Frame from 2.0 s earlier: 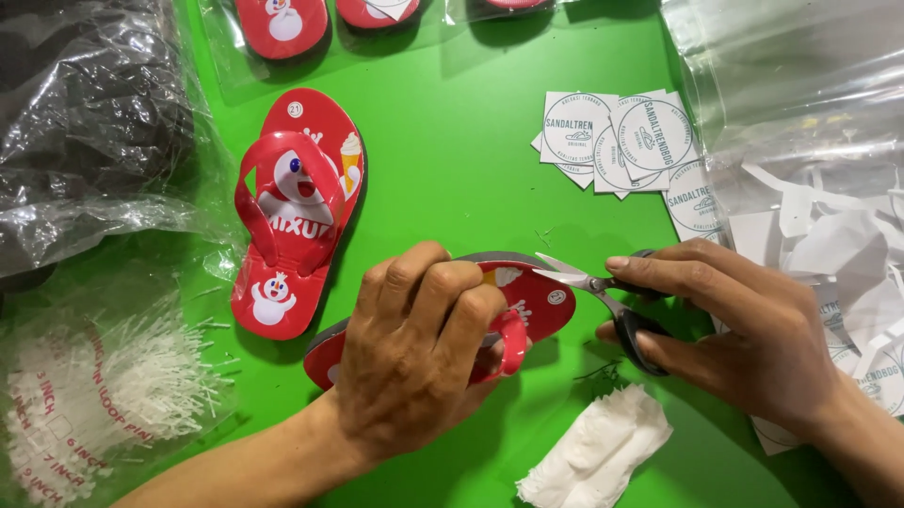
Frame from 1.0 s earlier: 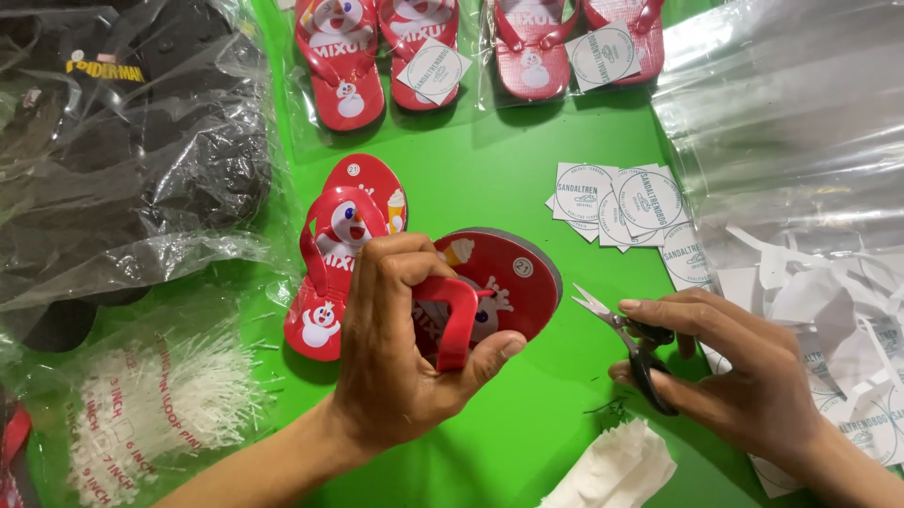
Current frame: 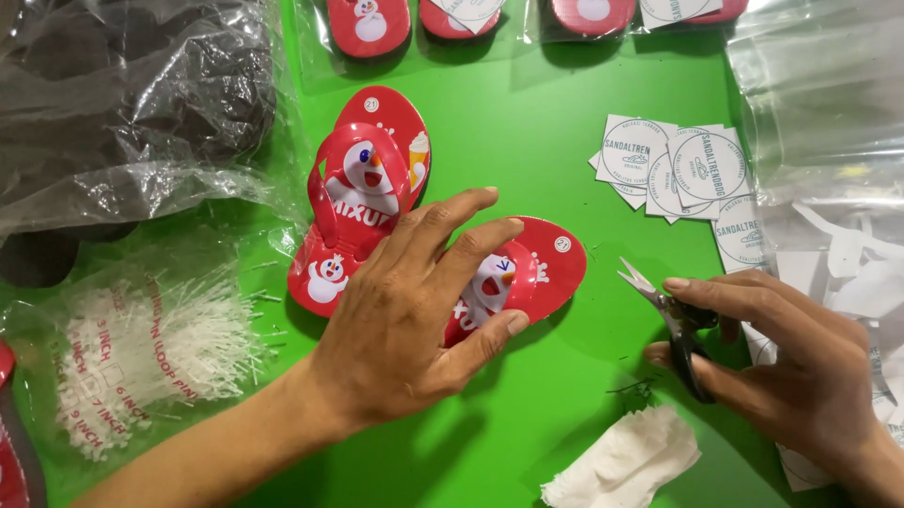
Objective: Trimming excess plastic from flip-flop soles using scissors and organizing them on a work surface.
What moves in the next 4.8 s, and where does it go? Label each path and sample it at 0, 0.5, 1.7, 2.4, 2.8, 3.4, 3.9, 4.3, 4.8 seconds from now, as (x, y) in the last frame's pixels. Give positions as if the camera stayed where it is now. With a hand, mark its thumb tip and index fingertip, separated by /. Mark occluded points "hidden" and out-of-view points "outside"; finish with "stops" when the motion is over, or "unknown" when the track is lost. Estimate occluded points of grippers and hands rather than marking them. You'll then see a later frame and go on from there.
red flip-flop with black sole: (487, 289) (497, 286) (507, 296) (495, 303) (503, 304) (509, 340) (460, 316) (448, 314) (448, 314)
black-handled scissors: (670, 313) (674, 313) (665, 311) (673, 307) (672, 308) (686, 296) (655, 333) (654, 344) (646, 353)
left hand: (521, 316)/(515, 221) (546, 309)/(529, 210) (441, 324)/(427, 288) (445, 330)/(409, 327) (442, 327)/(406, 329) (446, 368)/(432, 334) (389, 326)/(388, 290) (375, 320)/(380, 279) (376, 309)/(374, 275)
right hand: (666, 350)/(681, 291) (659, 354)/(685, 291) (667, 345)/(679, 283) (659, 352)/(677, 273) (655, 345)/(680, 280) (665, 336)/(696, 269) (659, 376)/(663, 304) (666, 369)/(660, 319) (647, 370)/(645, 329)

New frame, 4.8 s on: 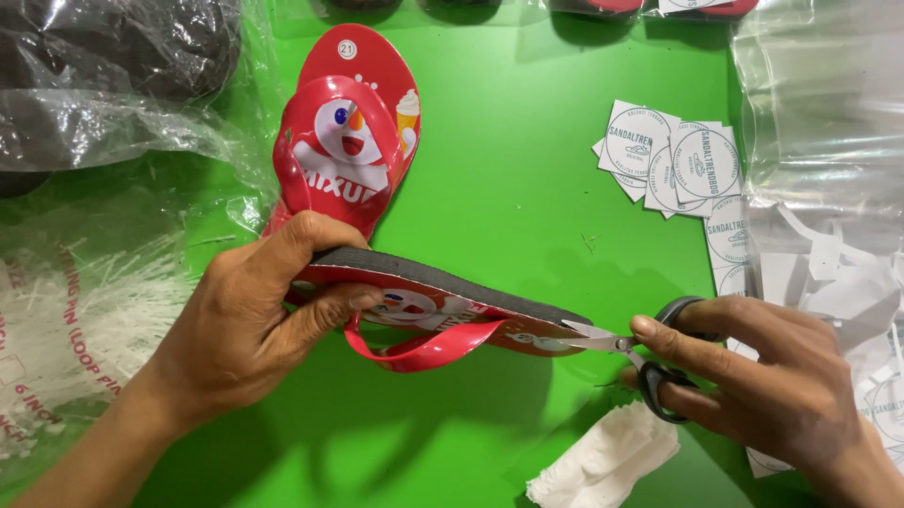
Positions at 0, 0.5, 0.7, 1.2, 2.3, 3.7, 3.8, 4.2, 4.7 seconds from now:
red flip-flop with black sole: (444, 306) (444, 304) (443, 304) (445, 305) (450, 312) (456, 313) (454, 313) (459, 314) (468, 321)
black-handled scissors: (638, 350) (638, 350) (638, 351) (639, 353) (640, 355) (643, 358) (642, 357) (645, 346) (665, 334)
left hand: (365, 299)/(361, 260) (369, 292)/(362, 257) (369, 294)/(361, 256) (372, 296)/(363, 258) (380, 311)/(368, 272) (385, 311)/(373, 271) (386, 310)/(373, 275) (391, 317)/(378, 284) (385, 319)/(395, 289)
right hand: (636, 367)/(642, 327) (633, 367)/(643, 328) (634, 367)/(644, 329) (652, 370)/(650, 334) (650, 378)/(648, 333) (657, 385)/(650, 339) (656, 382)/(650, 339) (644, 377)/(656, 329) (665, 385)/(674, 307)

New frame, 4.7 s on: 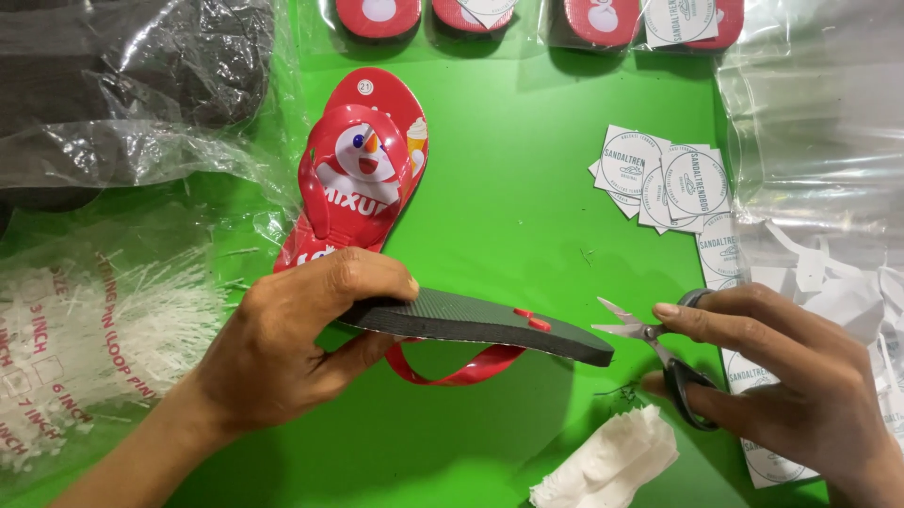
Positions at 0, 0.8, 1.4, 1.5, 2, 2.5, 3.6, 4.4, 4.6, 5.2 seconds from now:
black-handled scissors: (660, 341) (656, 359) (653, 366) (653, 366) (653, 370) (649, 376) (646, 369) (647, 343) stops
left hand: (397, 323)/(406, 294) (392, 321)/(421, 298) (391, 314)/(414, 294) (392, 314)/(416, 293) (383, 311)/(416, 293) (381, 317)/(415, 299) (381, 310)/(414, 296) (468, 385)/(460, 402) (473, 386)/(458, 406) (474, 388)/(464, 400)
right hand: (662, 391)/(668, 315) (673, 393)/(660, 336) (677, 396)/(657, 341) (675, 393)/(658, 341) (678, 396)/(657, 345) (661, 413)/(651, 353) (648, 420)/(642, 349) (636, 395)/(647, 324) (635, 396)/(646, 324) (641, 383)/(649, 323)

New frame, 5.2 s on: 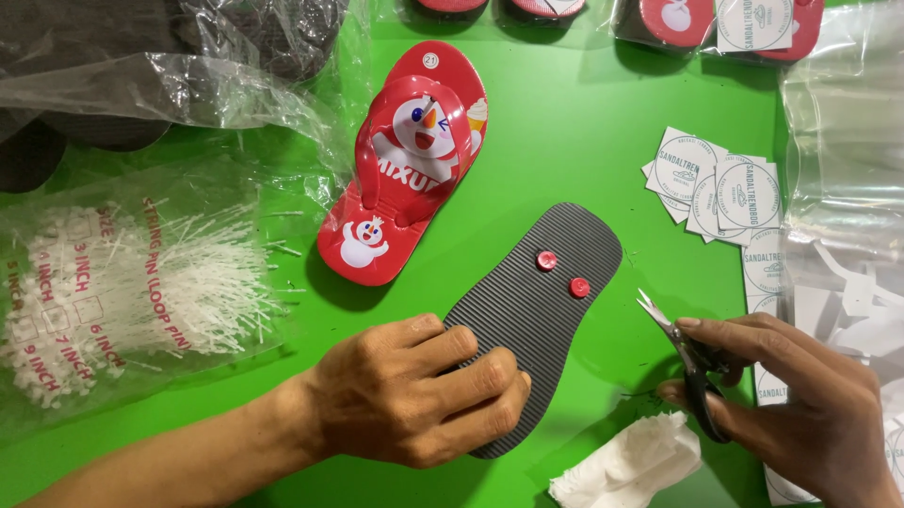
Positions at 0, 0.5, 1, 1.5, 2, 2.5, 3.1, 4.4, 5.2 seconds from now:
red flip-flop with black sole: (523, 317) (525, 319) (547, 339) (569, 353) (573, 354) (553, 358) (542, 362) (520, 359) (516, 362)
black-handled scissors: (682, 349) (683, 349) (712, 340) (706, 347) (727, 354) (674, 375) (664, 390) (658, 394) (648, 405)
left hand: (523, 376)/(509, 387) (526, 382)/(513, 392) (515, 412)/(482, 430) (529, 439)/(489, 442) (534, 429)/(515, 415) (560, 418)/(548, 308) (546, 397)/(545, 322) (573, 386)/(535, 326) (571, 384)/(538, 329)
right hand: (671, 391)/(690, 332) (682, 384)/(689, 331) (683, 385)/(721, 305) (677, 391)/(700, 311) (697, 402)/(712, 324) (693, 430)/(696, 355) (722, 402)/(681, 377) (680, 398)/(673, 388) (678, 415)/(654, 382)

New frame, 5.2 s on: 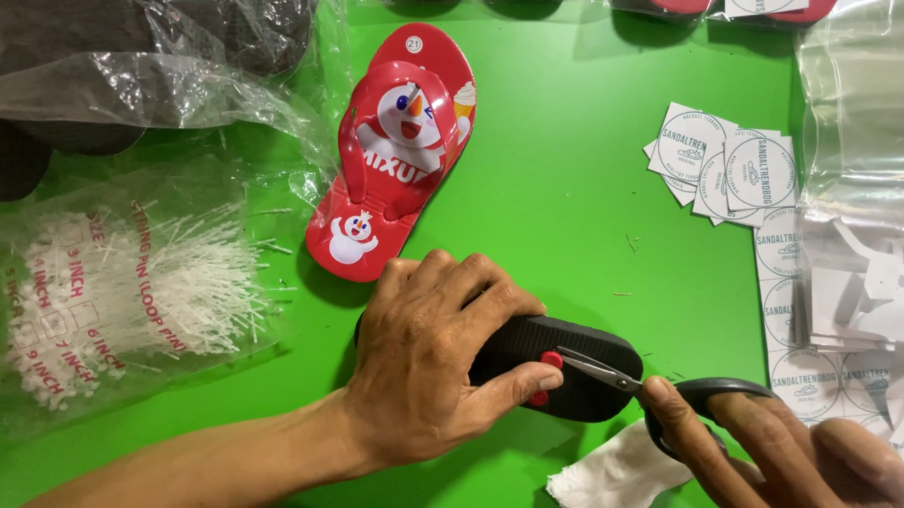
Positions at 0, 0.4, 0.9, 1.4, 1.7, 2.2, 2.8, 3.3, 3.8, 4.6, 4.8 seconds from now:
red flip-flop with black sole: (506, 353) (507, 357) (507, 360) (504, 364) (503, 365) (501, 372) (501, 374) (505, 370) (506, 372) (501, 359) (499, 357)
black-handled scissors: (650, 392) (650, 396) (652, 397) (653, 395) (650, 395) (642, 400) (639, 404) (639, 413) (662, 412) (625, 408) (614, 404)
left hand: (562, 375)/(529, 318) (566, 376)/(532, 322) (564, 381)/(536, 324) (557, 395)/(536, 328) (556, 395)/(535, 327) (552, 406)/(533, 335) (543, 412)/(535, 343) (548, 407)/(535, 336) (546, 412)/(543, 341) (600, 328)/(565, 299) (601, 322)/(564, 298)
right hand: (682, 403)/(656, 369) (724, 439)/(658, 375) (703, 492)/(663, 380) (686, 490)/(665, 378) outside/(661, 375) (731, 395)/(650, 376) (716, 409)/(645, 395) (685, 493)/(646, 383) (703, 430)/(675, 385) (671, 420)/(624, 377) (662, 420)/(609, 378)

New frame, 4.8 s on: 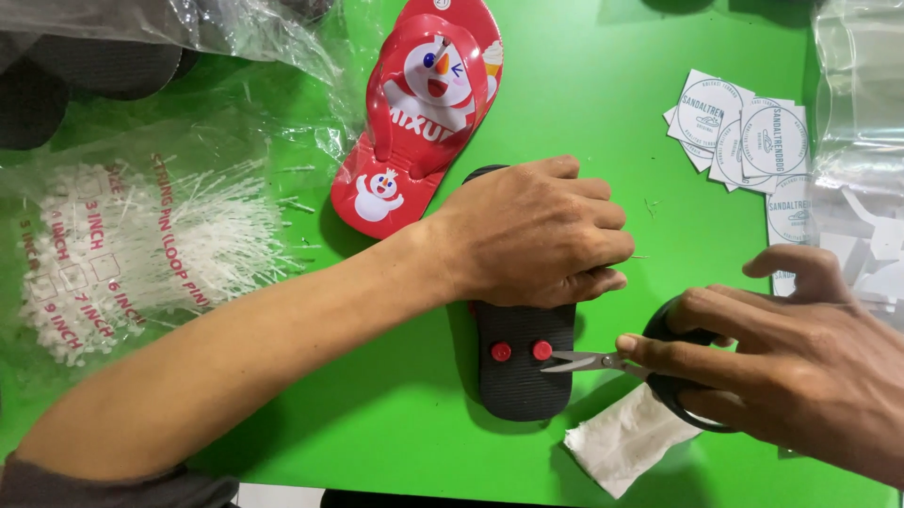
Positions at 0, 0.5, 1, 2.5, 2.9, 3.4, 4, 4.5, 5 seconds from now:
red flip-flop with black sole: (520, 319) (523, 318) (522, 317) (540, 303) (561, 291) (575, 275) (565, 312) (559, 316) (559, 318)
black-handled scissors: (631, 364) (628, 366) (628, 369) (640, 389) (637, 402) (663, 401) (662, 410) (637, 404) (636, 410)
left hand: (623, 283)/(585, 261) (619, 280)/(582, 260) (618, 278)/(582, 256) (619, 226)/(576, 218) (610, 235)/(553, 202) (573, 218)/(515, 206) (591, 247)/(526, 234) (591, 248)/(524, 243) (594, 250)/(525, 244)
right hand: (676, 379)/(629, 337) (668, 395)/(630, 351) (661, 392)/(628, 355) (667, 411)/(650, 366) (662, 453)/(635, 381) (678, 467)/(635, 413) (676, 461)/(635, 415) (649, 430)/(657, 388) (640, 471)/(615, 398)

